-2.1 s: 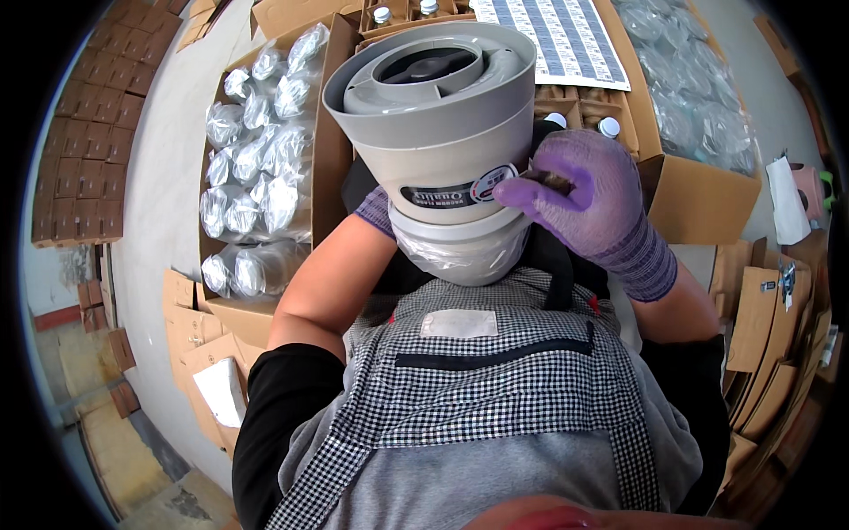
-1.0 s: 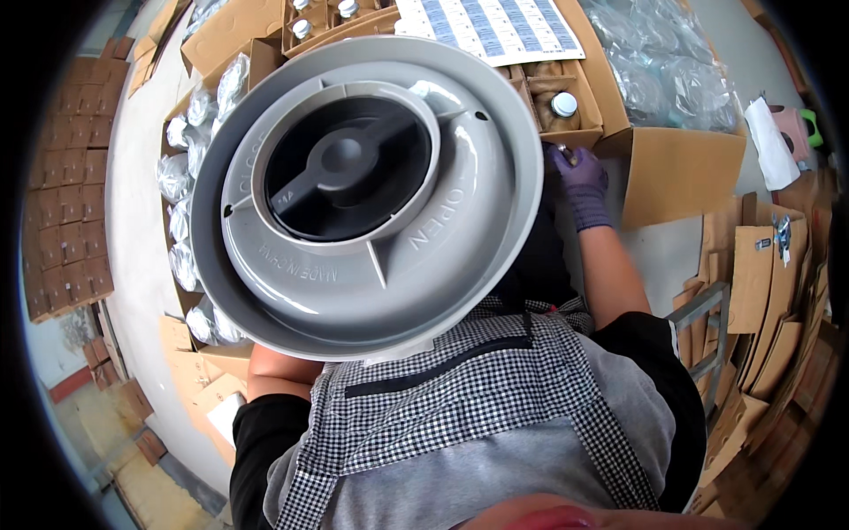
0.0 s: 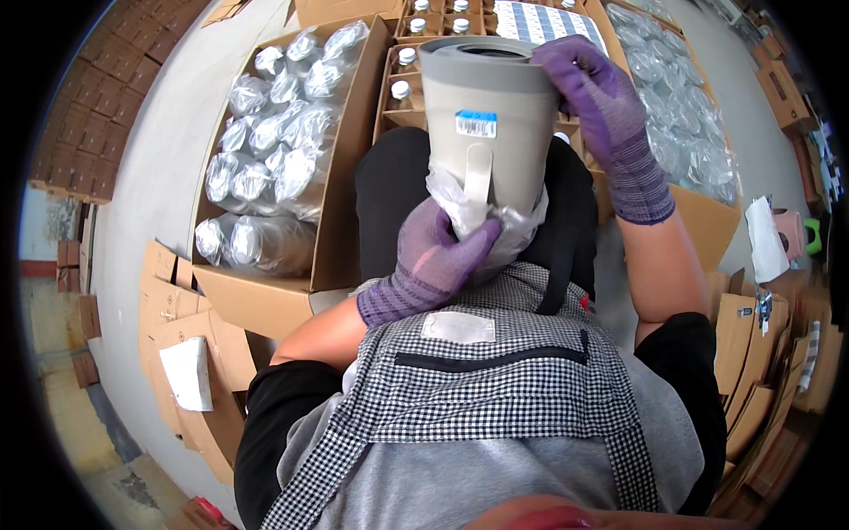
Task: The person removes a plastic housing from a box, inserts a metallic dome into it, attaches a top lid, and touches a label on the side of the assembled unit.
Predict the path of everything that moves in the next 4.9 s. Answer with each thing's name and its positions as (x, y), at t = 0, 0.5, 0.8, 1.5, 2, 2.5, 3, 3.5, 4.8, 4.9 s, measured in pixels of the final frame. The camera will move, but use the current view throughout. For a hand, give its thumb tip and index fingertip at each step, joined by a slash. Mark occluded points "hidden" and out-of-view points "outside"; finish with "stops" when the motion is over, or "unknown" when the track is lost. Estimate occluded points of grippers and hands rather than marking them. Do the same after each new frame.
beige thermos with gray base and plastic sleeve: (487, 148) (474, 165) (480, 168) (503, 170) (505, 176) (490, 156) (473, 145) (469, 128) stops
small blue and white barcode sticker: (476, 123) (464, 145) (473, 134) (513, 125) (516, 133) hidden hidden hidden hidden hidden
left hand: (490, 227)/(485, 191) (430, 110)/(418, 52) (445, 85)/(483, 50) (471, 85)/(491, 48) (496, 139)/(499, 33) (478, 136)/(481, 43) (463, 157)/(428, 36) outside/(446, 4) (504, 93)/(503, 93) (509, 93)/(508, 93)
right hand: (561, 61)/(546, 53) (535, 64)/(522, 59) (505, 136)/(487, 90) (550, 152)/(507, 113) (556, 158)/(515, 128) (637, 153)/(642, 148) (594, 183)/(602, 197) (577, 145)/(587, 138) (514, 91)/(516, 91) (518, 90)/(519, 89)

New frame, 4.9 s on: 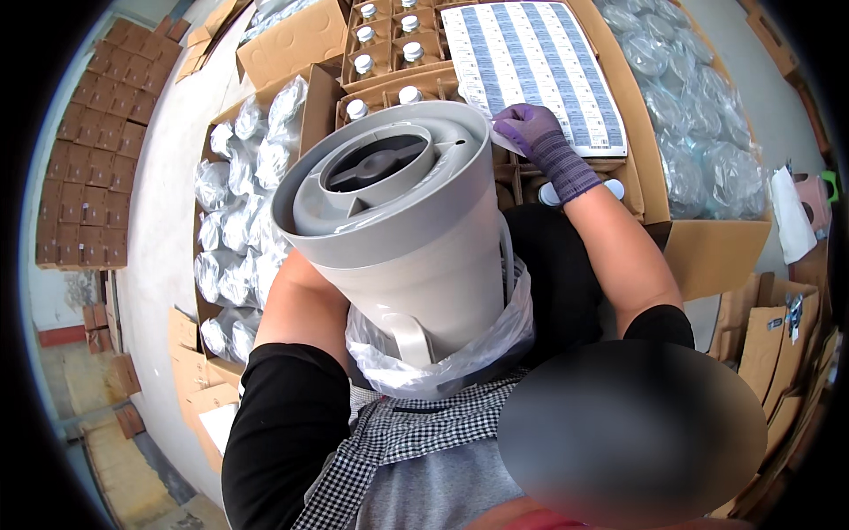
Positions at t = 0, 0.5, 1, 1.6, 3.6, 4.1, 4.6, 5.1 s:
beige thermos with gray base and plastic sleeve: (409, 258) (409, 258) (439, 262) (470, 252) (467, 249) (468, 265) (509, 280) (520, 340)
small metal knife: hidden hidden (617, 218) (615, 157) hidden hidden hidden hidden
gray-blue and white product label: (508, 140) (579, 97) (419, 320) (391, 280) (427, 318) (436, 405) (450, 426) (465, 458)
left hand: (483, 133)/(483, 132) (402, 73)/(411, 72) (320, 466)/(309, 240) (354, 309)/(331, 286) (375, 340)/(357, 265) (314, 356)/(331, 282) (290, 451)/(295, 352) (170, 501)/(77, 397)
right hand: (493, 127)/(497, 122) (620, 146)/(611, 124) (493, 314)/(455, 223) (450, 244)/(434, 135) (585, 316)/(462, 101) (540, 434)/(560, 233) (597, 337)/(592, 254) unknown

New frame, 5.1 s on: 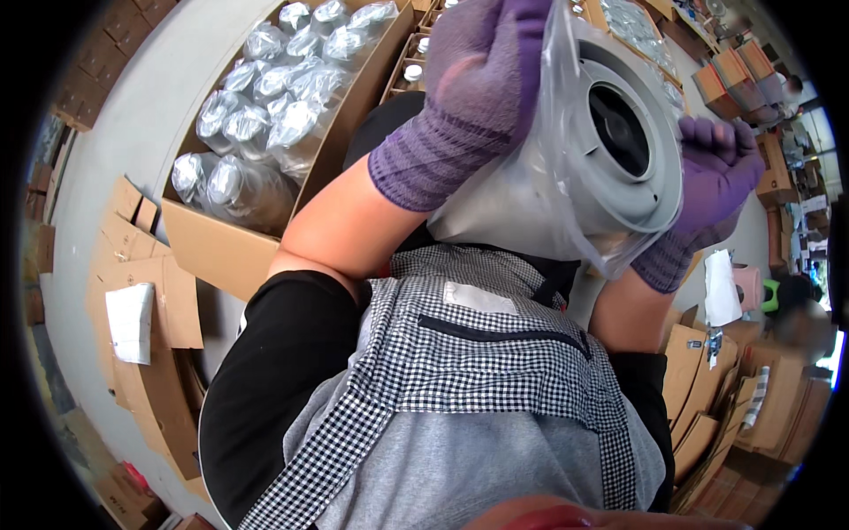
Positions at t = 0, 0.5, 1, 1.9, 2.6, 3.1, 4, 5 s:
beige thermos with gray base and plastic sleeve: (550, 172) (582, 174) (609, 211) (572, 238) (219, 208) (225, 182) (261, 175) (261, 175)
beige thermos housing with plastic sleeve: (248, 193) (248, 193) (248, 193) (248, 193) hidden hidden (231, 205) (353, 37)
gray-blue and white product label: (545, 185) (585, 178) hidden hidden hidden hidden hidden hidden
left hand: outside (726, 51)/(716, 46) (548, 97)/(521, 102) (420, 159)/(428, 202) (187, 230)/(197, 215) (221, 221)/(230, 195) (235, 185)/(235, 184) (212, 18)/(222, 3)
right hand: (758, 171)/(732, 125) (681, 164)/(683, 127) (761, 251)/(763, 224) (732, 286)/(733, 276) (370, 99)/(344, 79) (296, 151)/(297, 149) (438, 152)/(427, 131) (488, 86)/(492, 48)

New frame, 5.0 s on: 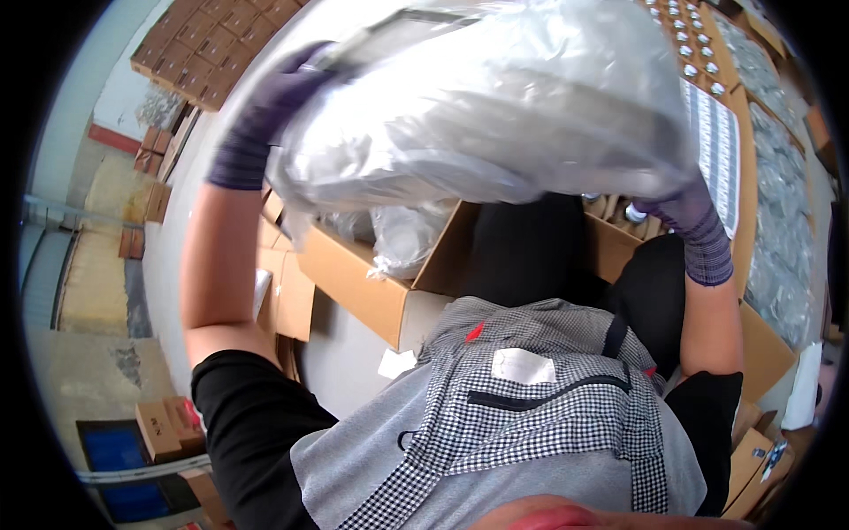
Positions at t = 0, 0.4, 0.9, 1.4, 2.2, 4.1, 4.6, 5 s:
beige thermos housing with plastic sleeve: (491, 113) (644, 248) (641, 226) (649, 236) (693, 204) (678, 211) stops
round gray cap with black center: hidden (682, 147) (676, 132) (670, 176) (697, 163) (683, 87) hidden hidden
shiny silver vacuum liner: hidden hidden (560, 139) (560, 139) hidden hidden (555, 128) (716, 42)
left hand: (332, 71)/(341, 51) (628, 172)/(638, 158) (616, 96)/(625, 83) (644, 133)/(651, 171) (692, 108)/(688, 87) (676, 140)/(688, 82) (562, 125)/(546, 101) (699, 43)/(663, 1)
right hand: (627, 184)/(633, 128) (699, 261)/(720, 197) (646, 294)/(682, 229) (673, 243)/(698, 179) (787, 224)/(756, 114) (665, 123)/(674, 78) (677, 159)/(687, 140) (775, 110)/(720, 60)

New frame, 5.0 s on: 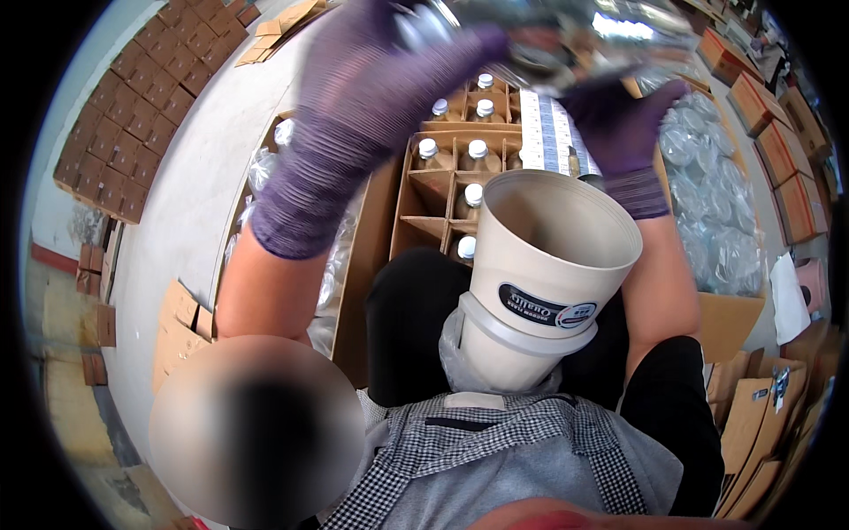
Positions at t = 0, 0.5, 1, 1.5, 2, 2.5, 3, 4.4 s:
beige thermos housing with plastic sleeve: (537, 285) (549, 297) (531, 351) (492, 384) (500, 363) (540, 360) (540, 360) (544, 349)
round gray cap with black center: hidden hidden hidden (604, 244) (604, 244) (604, 244) (593, 153) (638, 356)
shiny silver vacuum liner: (557, 37) (596, 126) (576, 221) (510, 281) (519, 284) (546, 306) (529, 320) hidden
left hand: (515, 58)/(461, 17) (571, 287)/(543, 115) (569, 283)/(554, 146) (472, 382)/(489, 193) (479, 331)/(478, 210) (495, 334)/(534, 242) (550, 141)/(525, 80) (570, 338)/(580, 251)
right hand: (670, 84)/(583, 51) (662, 150)/(608, 123) (628, 283)/(610, 203) (573, 329)/(554, 208) (601, 272)/(543, 196) (598, 192)/(593, 161) (581, 138)/(585, 112) (593, 183)/(536, 197)

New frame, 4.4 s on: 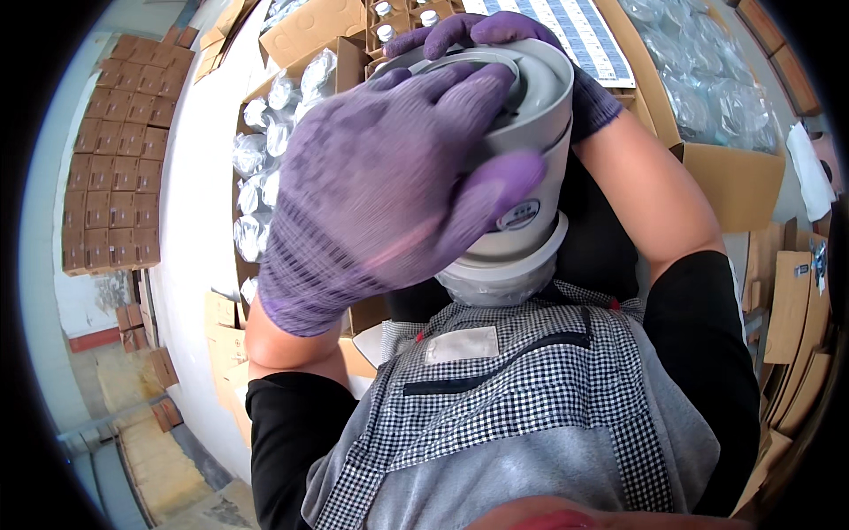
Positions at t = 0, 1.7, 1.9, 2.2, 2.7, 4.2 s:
beige thermos housing with plastic sleeve: (511, 205) (475, 202) (464, 209) (481, 187) (505, 191) (486, 189)
round gray cap with black center: (497, 90) (422, 118) (379, 149) (301, 193) (390, 108) (429, 102)
left hand: (513, 171)/(492, 78) (340, 87)/(423, 88) (375, 64)/(432, 69) (373, 55)/(433, 49) (488, 84)/(483, 77) (412, 72)/(442, 71)
right hand: (490, 16)/(433, 52) (503, 38)/(466, 66) (454, 94)/(444, 81) (504, 44)/(484, 66) (499, 41)/(463, 55) (534, 40)/(492, 70)

